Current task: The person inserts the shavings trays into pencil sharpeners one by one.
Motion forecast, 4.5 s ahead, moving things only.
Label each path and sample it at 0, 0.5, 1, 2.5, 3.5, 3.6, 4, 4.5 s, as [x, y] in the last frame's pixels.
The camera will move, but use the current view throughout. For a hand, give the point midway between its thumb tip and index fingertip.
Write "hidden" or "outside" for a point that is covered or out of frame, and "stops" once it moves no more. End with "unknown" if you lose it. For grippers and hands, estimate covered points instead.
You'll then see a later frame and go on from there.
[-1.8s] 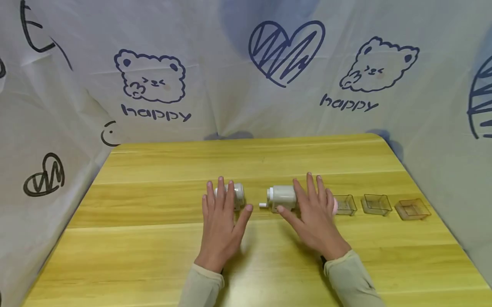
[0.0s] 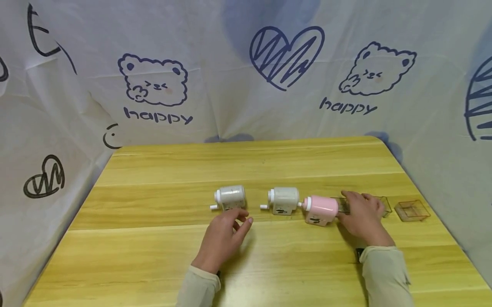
clear gray shavings tray: [344, 206] [343, 203] [347, 187] [281, 227] [280, 236] stops
left hand: [249, 214] [249, 214] [249, 215] [248, 216] [247, 215] [245, 213] [238, 207] [231, 197]
right hand: [333, 200] [336, 198] [343, 183] [279, 222] [278, 232] stops

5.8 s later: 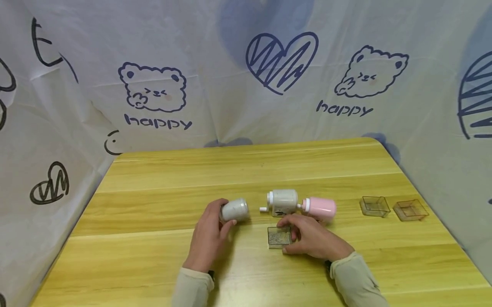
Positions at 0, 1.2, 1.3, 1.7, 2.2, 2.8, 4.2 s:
clear gray shavings tray: [280, 238] [279, 236] [279, 236] [278, 228] [272, 224] [268, 226] [263, 227]
gray pencil sharpener: [234, 211] [240, 221] stops
right hand: [277, 234] [276, 232] [277, 231] [276, 223] [271, 221] [268, 221] [261, 220]

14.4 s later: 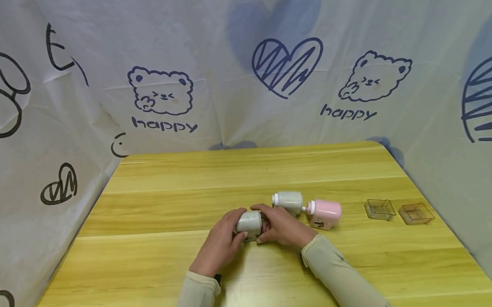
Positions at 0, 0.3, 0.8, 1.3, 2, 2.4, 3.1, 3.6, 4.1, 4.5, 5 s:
gray pencil sharpener: [248, 225] [248, 225] [248, 225] [248, 225] [247, 225] [245, 217] [243, 212] stops
clear gray shavings tray: [380, 209] [380, 209] [380, 209] [380, 209] [380, 209] [380, 209] [380, 209] [380, 209] [373, 207] [369, 206] [365, 204]
left hand: [245, 218] [245, 218] [245, 218] [245, 218] [244, 217] [242, 210] [232, 202] [244, 222] [252, 230] stops

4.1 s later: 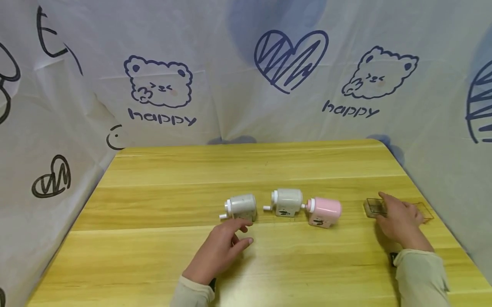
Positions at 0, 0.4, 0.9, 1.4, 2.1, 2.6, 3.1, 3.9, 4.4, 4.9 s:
clear gray shavings tray: [377, 208] [373, 207] [369, 204] [364, 201] [362, 192] [339, 197] [322, 213] [308, 224] [301, 236] [298, 240]
right hand: [370, 201] [368, 200] [364, 198] [359, 195] [354, 188] [339, 194] [320, 206] [304, 218] [298, 228] [295, 233]

